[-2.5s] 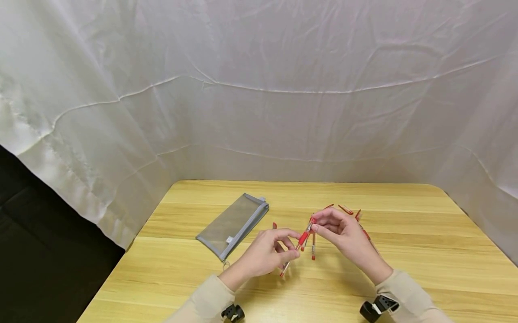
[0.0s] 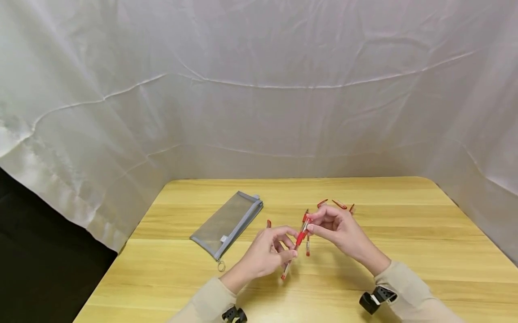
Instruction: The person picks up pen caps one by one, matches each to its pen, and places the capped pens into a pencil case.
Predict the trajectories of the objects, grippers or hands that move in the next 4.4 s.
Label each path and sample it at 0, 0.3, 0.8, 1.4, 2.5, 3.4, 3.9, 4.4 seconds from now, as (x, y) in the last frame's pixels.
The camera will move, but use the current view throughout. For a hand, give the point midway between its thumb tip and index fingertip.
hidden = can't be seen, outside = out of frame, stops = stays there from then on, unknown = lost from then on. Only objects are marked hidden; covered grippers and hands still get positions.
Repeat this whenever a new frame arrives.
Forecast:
red gel pen: (295, 249) (296, 249) (296, 252) (282, 255) (274, 251) stops
clear pen cap with red clip: (306, 224) (306, 224) (303, 226) (287, 229) (276, 229) (278, 229) (279, 230) hidden
left hand: (301, 247) (302, 246) (302, 247) (287, 246) (277, 248) (281, 242) (282, 236) (296, 225)
right hand: (310, 225) (309, 222) (306, 224) (316, 230) (361, 235) (379, 232) (382, 232) (385, 233)

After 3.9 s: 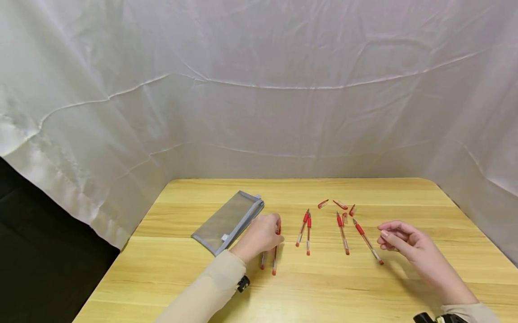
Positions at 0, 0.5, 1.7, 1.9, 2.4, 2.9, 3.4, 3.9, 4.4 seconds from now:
left hand: (282, 235) (296, 225) (308, 225) (308, 226) (306, 227) (307, 226) (304, 223) (300, 223) (300, 230)
right hand: (382, 232) (385, 233) (384, 234) (384, 234) (383, 234) (383, 235) (381, 236) (379, 234) (374, 216)

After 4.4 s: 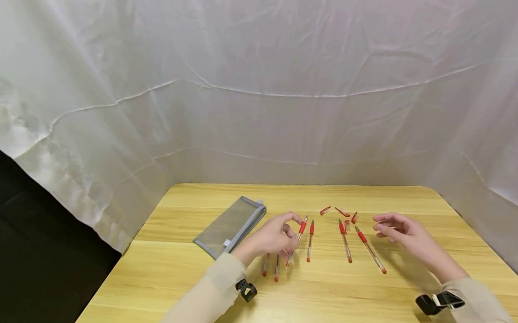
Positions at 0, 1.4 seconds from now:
red gel pen: (298, 240) (288, 247)
left hand: (303, 236) (293, 244)
right hand: (377, 223) (354, 214)

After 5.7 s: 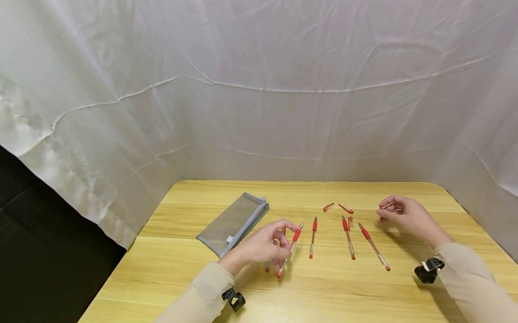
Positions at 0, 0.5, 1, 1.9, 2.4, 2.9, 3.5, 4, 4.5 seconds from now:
red gel pen: (291, 247) (294, 249) (298, 251) (307, 250) (309, 249) stops
clear pen cap with red clip: (386, 206) (372, 214) (355, 214) (335, 220) (327, 225) (325, 227) stops
left hand: (297, 244) (300, 247) (303, 248) (313, 246) (315, 246) (315, 245) (317, 247) stops
right hand: (379, 210) (372, 208) (358, 206) (339, 213) (332, 218) (329, 220) (328, 220) (326, 224) (325, 225)

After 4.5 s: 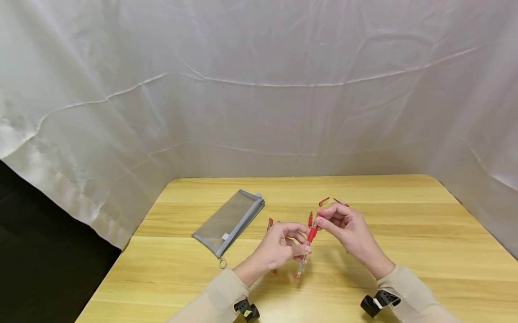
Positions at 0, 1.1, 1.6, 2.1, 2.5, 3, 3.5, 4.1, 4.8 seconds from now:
red gel pen: (308, 246) (299, 244) (295, 246) (292, 247) stops
clear pen cap with red clip: (316, 221) (303, 218) (299, 220) (296, 223) (294, 224) (295, 226) (293, 228) (291, 227) hidden
left hand: (313, 243) (305, 237) (300, 232) (297, 233) (296, 233) (298, 237) (299, 239) (297, 238) (308, 227)
right hand: (320, 220) (328, 215) (342, 223) (352, 227) (365, 223) (370, 225) (373, 225) stops

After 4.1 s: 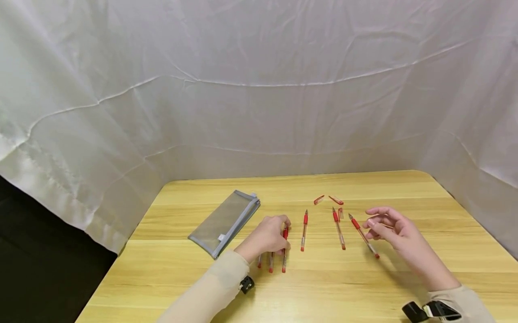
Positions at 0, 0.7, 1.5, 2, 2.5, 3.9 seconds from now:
red gel pen: (304, 231) (304, 231) (304, 230) (305, 230) (304, 229) (274, 239)
left hand: (292, 237) (303, 225) (307, 230) (310, 224) (310, 222) (281, 229)
right hand: (369, 219) (368, 220) (368, 221) (369, 222) (365, 222) (324, 198)

